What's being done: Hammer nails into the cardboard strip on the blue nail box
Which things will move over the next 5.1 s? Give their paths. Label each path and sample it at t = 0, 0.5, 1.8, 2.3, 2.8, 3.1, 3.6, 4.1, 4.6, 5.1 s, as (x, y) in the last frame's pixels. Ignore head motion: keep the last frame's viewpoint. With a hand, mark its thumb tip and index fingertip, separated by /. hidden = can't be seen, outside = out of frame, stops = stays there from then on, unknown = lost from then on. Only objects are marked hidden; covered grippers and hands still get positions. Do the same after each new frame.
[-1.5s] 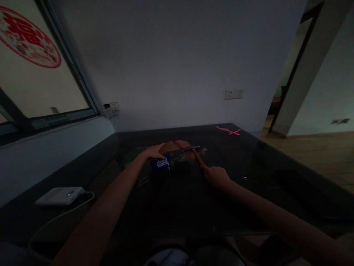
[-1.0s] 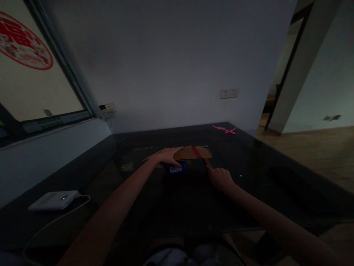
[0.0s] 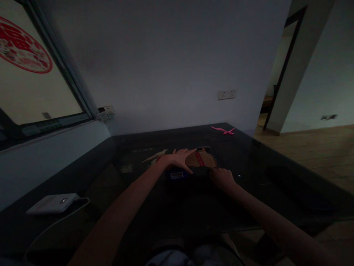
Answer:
wooden-handled hammer: (212, 168) (210, 165) (209, 165) (207, 167) (209, 167) (210, 166) (216, 161) (218, 165) stops
left hand: (191, 174)/(195, 149) (193, 168)/(194, 146) (194, 169)/(194, 147) (189, 163)/(189, 143) (172, 171)/(174, 150) (169, 164)/(170, 149) (139, 180)/(139, 173) (145, 191)/(149, 179) (169, 210)/(176, 194) (189, 203)/(196, 189)
right hand: (211, 172)/(210, 172) (210, 172)/(208, 168) (203, 168)/(202, 163) (201, 171)/(202, 166) (201, 178)/(199, 169) (206, 175)/(203, 170) (213, 169)/(211, 167) (220, 175)/(218, 173) (222, 178)/(219, 174) (221, 178)/(219, 173)

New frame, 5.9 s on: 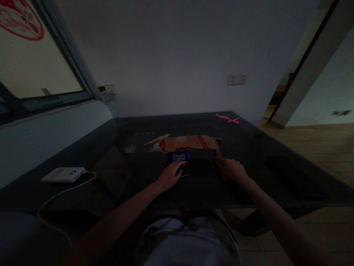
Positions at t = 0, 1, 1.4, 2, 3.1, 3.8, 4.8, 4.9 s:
wooden-handled hammer: (220, 154) (219, 154) (218, 154) (219, 154) (218, 154) (218, 154) (225, 148) (225, 148)
small steel nail: hidden hidden hidden (179, 161) (169, 138) stops
left hand: (182, 171)/(187, 163) (180, 168)/(183, 166) (178, 166)/(182, 166) (177, 164)/(179, 163) (168, 137)/(168, 136) stops

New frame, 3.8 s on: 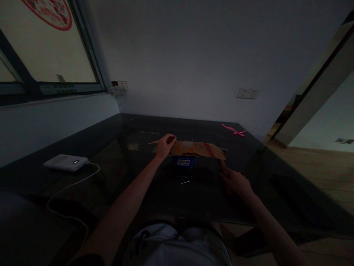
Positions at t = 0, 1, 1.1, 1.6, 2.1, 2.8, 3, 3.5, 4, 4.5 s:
wooden-handled hammer: (223, 165) (231, 160) (231, 159) (232, 143) (194, 142) (192, 145) (194, 140) (191, 145) stops

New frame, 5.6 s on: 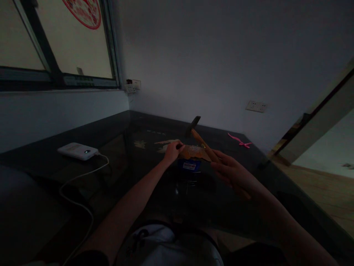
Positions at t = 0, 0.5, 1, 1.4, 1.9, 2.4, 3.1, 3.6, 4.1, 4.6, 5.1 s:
wooden-handled hammer: (206, 148) (205, 149) (217, 149) (229, 149) (237, 158) (243, 157) (237, 157) (233, 155) (230, 155) (219, 150) (207, 154)
small steel nail: (184, 147) (185, 147) (183, 148) hidden hidden hidden (182, 160) (190, 142) (189, 143) (188, 145) (187, 145)
left hand: (184, 147)/(184, 148) (184, 147)/(184, 148) (184, 147)/(184, 148) (178, 146)/(179, 144) (167, 177)/(171, 176) (168, 173)/(170, 173) (181, 159)/(181, 158) (189, 143)/(190, 139) (188, 145)/(189, 140) (187, 147)/(188, 142) (187, 148)/(187, 146)
right hand: (210, 165)/(206, 151) (210, 167)/(206, 152) (218, 164)/(213, 153) (221, 165)/(219, 160) (221, 166)/(222, 174) (227, 163)/(226, 176) (223, 164)/(224, 176) (220, 165)/(221, 177) (217, 165)/(219, 176) (214, 163)/(212, 164) (209, 166)/(206, 162)

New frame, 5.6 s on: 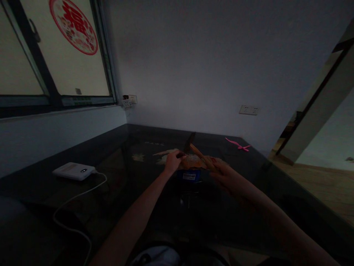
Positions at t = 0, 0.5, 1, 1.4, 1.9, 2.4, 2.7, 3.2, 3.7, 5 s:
wooden-handled hammer: (204, 160) (210, 158) (224, 158) (228, 159) (226, 160) (226, 160) (226, 160) (224, 160) (224, 161) (215, 151)
small steel nail: (193, 197) (193, 197) (193, 197) (193, 197) (193, 197) (195, 190) (195, 186) (188, 169) (189, 147) (187, 154)
left hand: (185, 157)/(185, 156) (184, 157)/(185, 156) (186, 156)/(184, 147) (198, 181)/(201, 179) (191, 202)/(188, 198) (189, 193)/(188, 194) (190, 185)/(191, 183) (185, 168)/(183, 163) (188, 149)/(187, 146) (187, 156)/(186, 153)
right hand: (210, 176)/(207, 169) (210, 173)/(207, 168) (219, 171)/(218, 165) (222, 169)/(223, 168) (220, 171)/(220, 165) (220, 171)/(220, 165) (220, 171)/(220, 165) (219, 171)/(218, 165) (218, 172)/(217, 166) (215, 166)/(212, 160)

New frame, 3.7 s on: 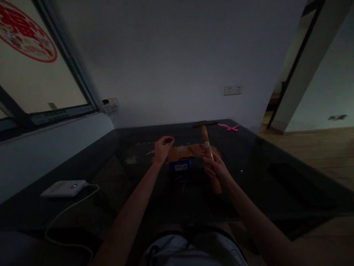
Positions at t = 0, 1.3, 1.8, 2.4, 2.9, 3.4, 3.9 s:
wooden-handled hammer: (208, 146) (197, 139) (190, 141) (190, 144) (197, 135) (204, 141) (190, 148)
small steel nail: (174, 140) (176, 147) stops
left hand: (173, 142)/(173, 140) (175, 149)/(175, 146) (175, 149)/(176, 147) (175, 149)/(175, 147) (172, 150)/(171, 143) (173, 150)/(173, 148) (173, 149)/(173, 149)
right hand: (204, 158)/(204, 152) (199, 153)/(196, 148) (195, 154)/(195, 152) (196, 157)/(194, 154) (201, 150)/(198, 146) (203, 155)/(200, 150) (190, 161)/(189, 158)

